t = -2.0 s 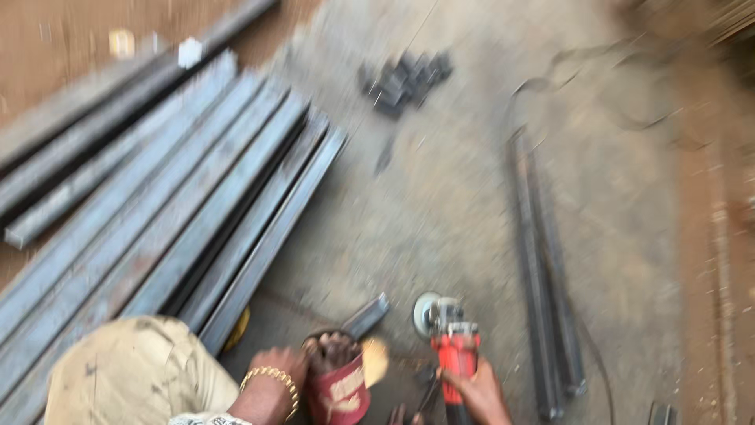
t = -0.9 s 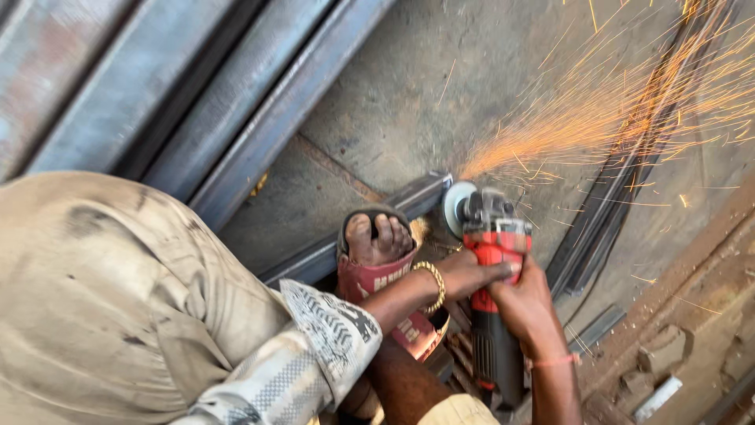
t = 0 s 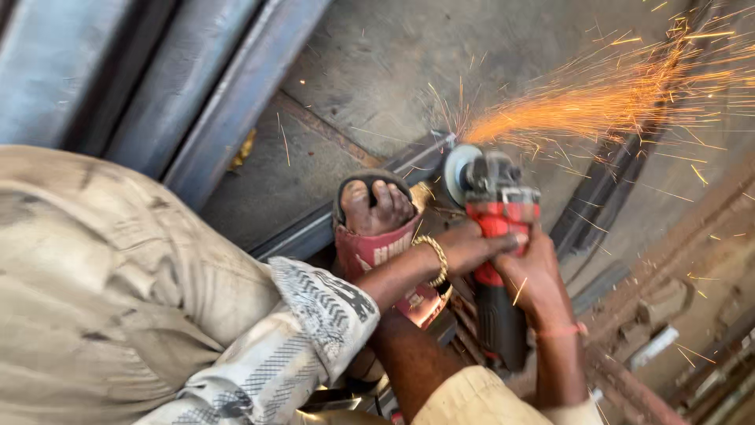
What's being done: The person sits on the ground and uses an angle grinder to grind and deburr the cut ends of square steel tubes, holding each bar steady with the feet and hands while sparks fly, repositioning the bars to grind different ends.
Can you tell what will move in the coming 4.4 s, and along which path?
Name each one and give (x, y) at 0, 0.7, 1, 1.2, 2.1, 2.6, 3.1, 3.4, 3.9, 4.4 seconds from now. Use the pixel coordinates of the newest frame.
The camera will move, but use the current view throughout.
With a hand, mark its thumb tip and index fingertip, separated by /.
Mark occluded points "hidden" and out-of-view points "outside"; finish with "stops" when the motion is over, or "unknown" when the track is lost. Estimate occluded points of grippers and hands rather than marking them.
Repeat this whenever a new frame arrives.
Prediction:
red and black angle grinder: (500, 236) (508, 229) (510, 218) (512, 224) (523, 219) (525, 222) (526, 227) (521, 231) (527, 232) (524, 224)
left hand: (517, 238)/(511, 240) (517, 227)/(522, 231) (521, 217)/(524, 217) (529, 222)/(532, 229) (530, 221)/(540, 231) (537, 218)/(541, 232) (536, 226)/(543, 245) (538, 235)/(553, 221) (535, 227)/(539, 237) (527, 231)/(533, 233)
right hand: (493, 245)/(491, 217) (499, 242)/(504, 208) (500, 233)/(504, 203) (501, 238)/(504, 205) (511, 240)/(520, 207) (507, 237)/(520, 197) (508, 239)/(534, 199) (502, 244)/(524, 205) (505, 240)/(517, 199) (505, 238)/(522, 201)

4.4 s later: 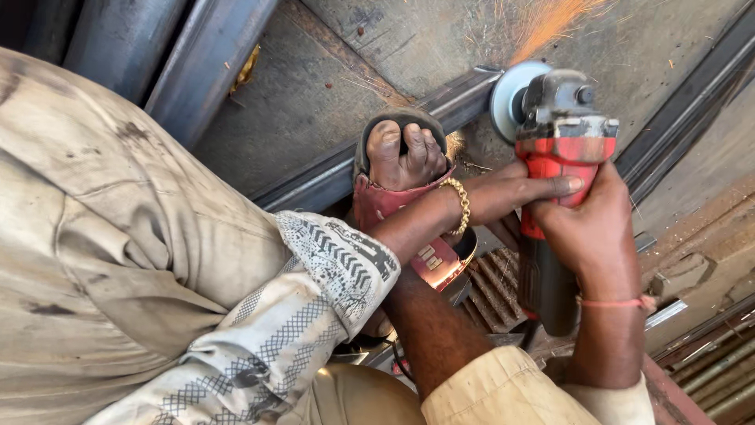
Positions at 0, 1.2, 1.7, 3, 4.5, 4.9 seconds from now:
red and black angle grinder: (560, 179) (494, 195) (513, 197) (529, 199) (556, 188) (543, 211)
left hand: (564, 187)/(567, 190) (498, 207)/(475, 208) (516, 207)/(503, 208) (525, 202)/(512, 211) (546, 195)/(542, 200) (539, 229)/(529, 220)
right hand: (539, 194)/(564, 152) (474, 202)/(499, 163) (487, 201)/(511, 161) (508, 205)/(529, 167) (527, 202)/(551, 161) (514, 214)/(537, 173)

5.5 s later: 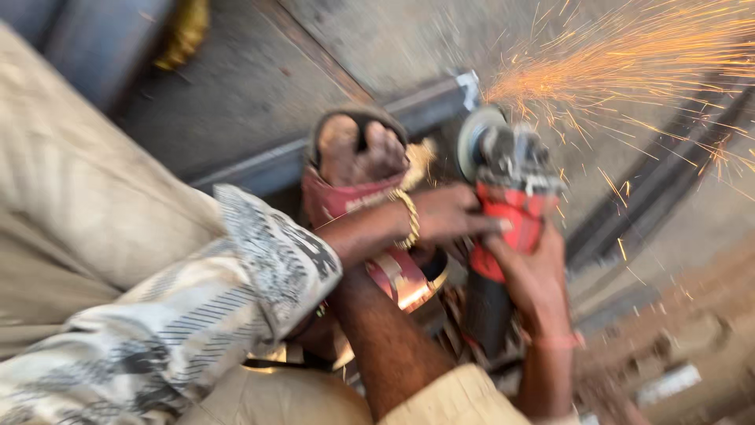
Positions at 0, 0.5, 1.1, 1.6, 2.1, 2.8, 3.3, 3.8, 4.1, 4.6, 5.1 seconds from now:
red and black angle grinder: (507, 222) (532, 210) (542, 215) (549, 216) (561, 216) (545, 214) (553, 207) (569, 189) (579, 190) (583, 194) (577, 198)
square steel tube: (313, 151) (313, 151) (313, 151) (313, 151) (313, 151) (313, 151) (313, 151) (338, 137) (346, 137) (357, 139) (359, 141)
left hand: (502, 228)/(488, 223) (517, 211)/(518, 225) (525, 210)/(527, 240) (533, 206)/(536, 240) (546, 206)/(548, 231) (533, 217)/(532, 226) (352, 148)/(356, 108) (306, 153)/(295, 130) (320, 153)/(304, 126) (330, 149)/(319, 132) (342, 153)/(326, 127)
right hand: (487, 233)/(500, 193) (506, 226)/(532, 186) (514, 229)/(542, 190) (521, 227)/(551, 188) (538, 223)/(558, 188) (524, 228)/(538, 195) (572, 209)/(528, 195) (579, 187)/(532, 180) (585, 187)/(543, 185) (591, 190)/(548, 188) (586, 197)/(541, 192)

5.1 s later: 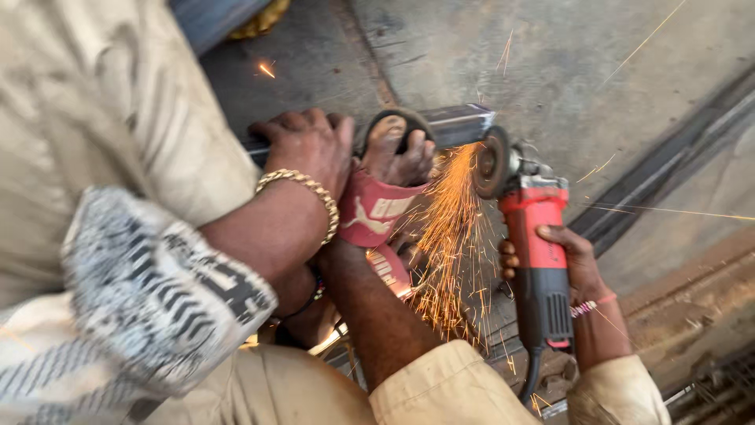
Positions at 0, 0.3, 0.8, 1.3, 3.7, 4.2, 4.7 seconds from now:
red and black angle grinder: (537, 230) (559, 207) (545, 218) (517, 215) hidden hidden hidden
square steel tube: (360, 139) (364, 136) (364, 134) (352, 103) hidden hidden hidden
left hand: (339, 148)/(327, 119) (344, 150)/(330, 124) (344, 145)/(333, 121) (311, 137)/(326, 88) unknown
right hand: (545, 230)/(506, 220) (566, 208)/(527, 203) (549, 218)/(516, 210) (515, 224)/(499, 212) outside unknown

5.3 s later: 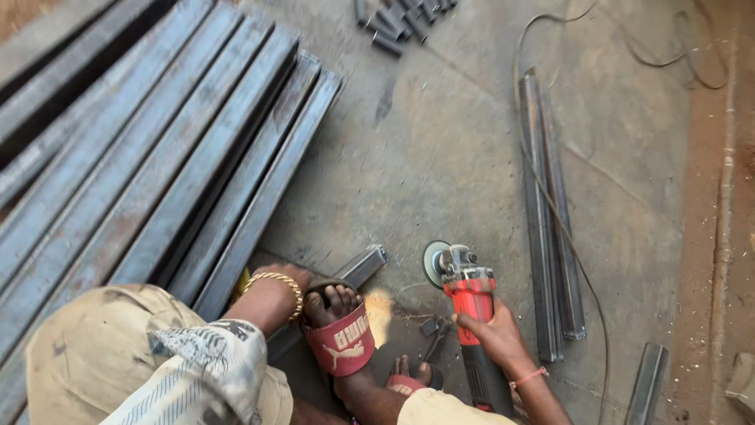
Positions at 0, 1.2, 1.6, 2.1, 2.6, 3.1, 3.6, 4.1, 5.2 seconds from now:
red and black angle grinder: (473, 309) (443, 327) (456, 335) (458, 337) (455, 334) (461, 328) (467, 335) (474, 331) (478, 345)
square steel tube: (316, 301) (311, 344) stops
left hand: (294, 294)/(295, 272) (452, 337)/(441, 339) (460, 337)/(463, 343) (462, 338)/(461, 345) (461, 341)/(459, 348) (467, 335)/(467, 332) (473, 340)/(473, 336) (474, 333)/(480, 338) (477, 344)/(482, 349)
right hand: (459, 321)/(468, 304) (433, 341)/(440, 312) (449, 348)/(458, 317) (451, 348)/(457, 317) (447, 348)/(455, 316) (445, 340)/(451, 306) (457, 348)/(457, 314) (455, 343)/(462, 312) (462, 356)/(468, 329)

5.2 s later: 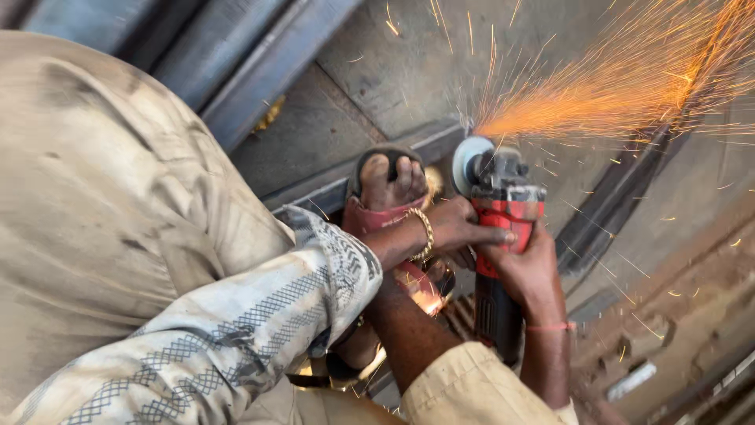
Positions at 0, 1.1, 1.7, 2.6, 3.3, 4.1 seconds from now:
red and black angle grinder: (504, 234) (487, 233) (494, 228) (505, 221) (512, 225) (524, 234)
left hand: (509, 236)/(501, 236) (494, 243)/(482, 228) (501, 237)/(501, 224) (510, 229)/(501, 225) (516, 234)/(502, 236) (524, 231)/(510, 244)
right hand: (483, 237)/(498, 212) (473, 235)/(488, 207) (480, 233)/(494, 203) (488, 227)/(498, 195) (493, 235)/(504, 204) (499, 234)/(513, 207)

